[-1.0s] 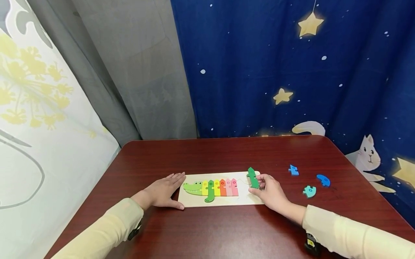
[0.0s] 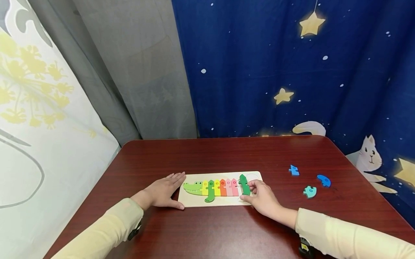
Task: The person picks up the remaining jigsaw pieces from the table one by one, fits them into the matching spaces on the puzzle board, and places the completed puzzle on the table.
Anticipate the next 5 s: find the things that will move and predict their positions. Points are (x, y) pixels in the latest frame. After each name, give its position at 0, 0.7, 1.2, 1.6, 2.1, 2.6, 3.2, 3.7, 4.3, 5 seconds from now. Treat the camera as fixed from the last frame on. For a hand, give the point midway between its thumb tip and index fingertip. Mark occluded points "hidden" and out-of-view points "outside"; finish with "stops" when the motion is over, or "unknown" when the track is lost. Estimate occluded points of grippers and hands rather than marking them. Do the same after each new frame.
right hand: (241, 192) (239, 194) (238, 195) (238, 195) (238, 197) (238, 197) (237, 198) (237, 198) (238, 196) (245, 184)

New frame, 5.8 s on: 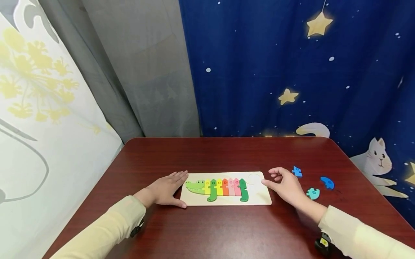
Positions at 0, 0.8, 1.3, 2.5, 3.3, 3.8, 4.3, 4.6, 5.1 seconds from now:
right hand: (263, 177) (286, 177) (297, 180) (312, 194) (312, 186) (308, 178) (299, 172) (297, 172) (295, 172)

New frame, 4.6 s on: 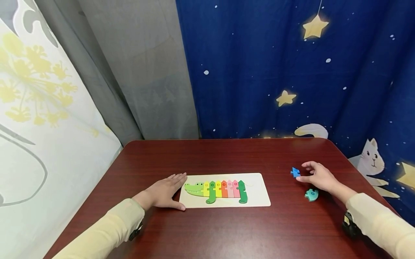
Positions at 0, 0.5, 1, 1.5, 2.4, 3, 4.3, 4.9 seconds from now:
small blue spiked puzzle piece: (296, 173) (296, 173) (296, 173) (296, 173) (295, 168) (293, 166) (276, 174) (266, 179)
right hand: (296, 173) (294, 174) (293, 175) (293, 176) (293, 171) (289, 169) (274, 176) (264, 182)

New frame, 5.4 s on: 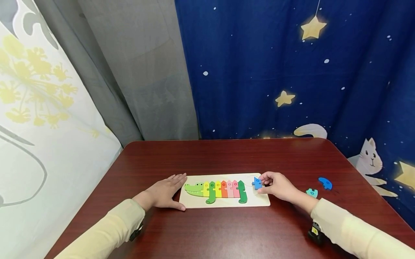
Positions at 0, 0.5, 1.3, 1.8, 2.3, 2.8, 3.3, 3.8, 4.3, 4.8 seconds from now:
small blue spiked puzzle piece: (257, 183) (253, 186) (250, 188) stops
right hand: (255, 187) (251, 189) (247, 192) (247, 193) (247, 193) (247, 193) (246, 193) (246, 193) (247, 190) (252, 183)

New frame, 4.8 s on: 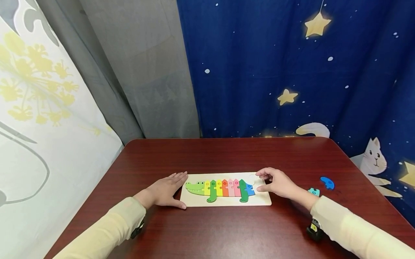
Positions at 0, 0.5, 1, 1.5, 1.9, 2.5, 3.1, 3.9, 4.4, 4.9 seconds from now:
right hand: (253, 183) (262, 178) (276, 176) (293, 177) (305, 182) (312, 195) stops

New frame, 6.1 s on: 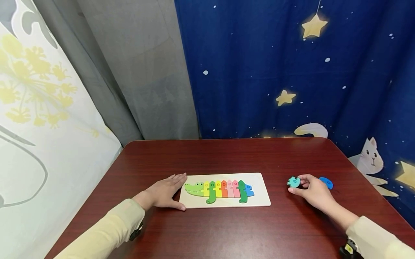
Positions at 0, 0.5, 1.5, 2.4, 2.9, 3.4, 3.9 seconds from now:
turquoise puzzle piece: (294, 182) (279, 180) (261, 180) (257, 185) stops
right hand: (291, 185) (276, 183) (258, 183) (255, 188) stops

